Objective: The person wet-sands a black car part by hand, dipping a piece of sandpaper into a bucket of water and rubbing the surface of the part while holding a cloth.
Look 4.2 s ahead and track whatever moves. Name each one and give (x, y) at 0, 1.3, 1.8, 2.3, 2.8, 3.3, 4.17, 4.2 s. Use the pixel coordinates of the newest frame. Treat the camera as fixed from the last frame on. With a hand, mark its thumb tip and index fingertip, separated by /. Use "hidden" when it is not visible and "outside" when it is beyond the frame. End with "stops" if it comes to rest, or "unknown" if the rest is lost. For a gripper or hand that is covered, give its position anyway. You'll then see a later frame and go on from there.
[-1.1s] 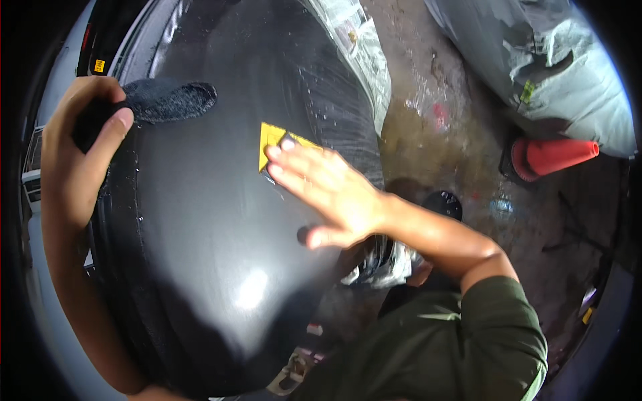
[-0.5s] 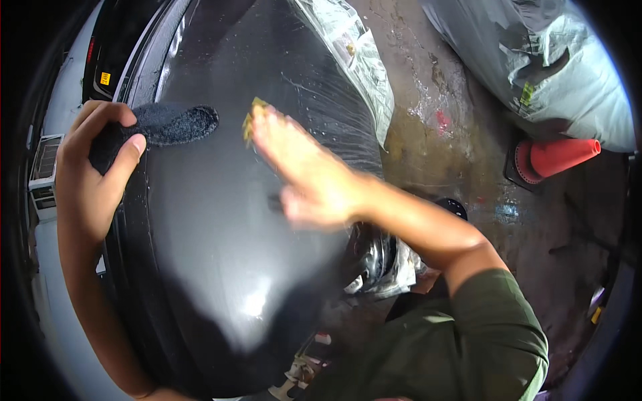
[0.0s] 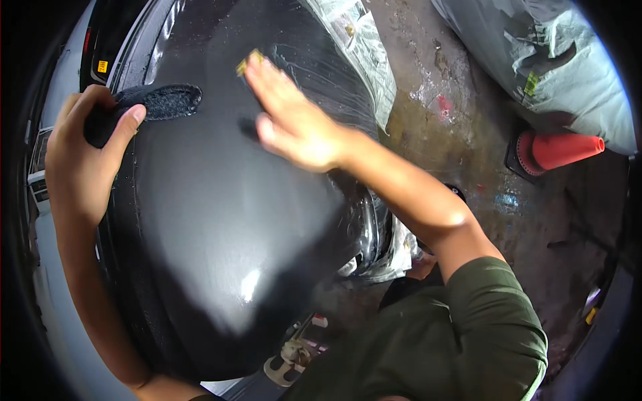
yellow and black folded sandpaper: (253, 68) (271, 216) (229, 91) (234, 65) (230, 265) (267, 99) (297, 158) (297, 158)
dark blue cloth: (143, 103) (140, 102) (139, 99) (138, 99) (138, 98) (137, 94) (131, 89) (130, 89)
left hand: (129, 112)/(102, 108) (125, 110)/(105, 102) (124, 112)/(102, 108) (124, 108)/(101, 104) (125, 107)/(105, 100) (129, 110)/(108, 98) (117, 97)/(102, 99) (117, 98)/(102, 97)
right hand: (256, 150)/(252, 78) (267, 262)/(232, 166) (242, 197)/(234, 100) (227, 135)/(234, 67) (259, 314)/(205, 222) (261, 181)/(270, 100) (303, 207)/(327, 138) (301, 207)/(322, 141)

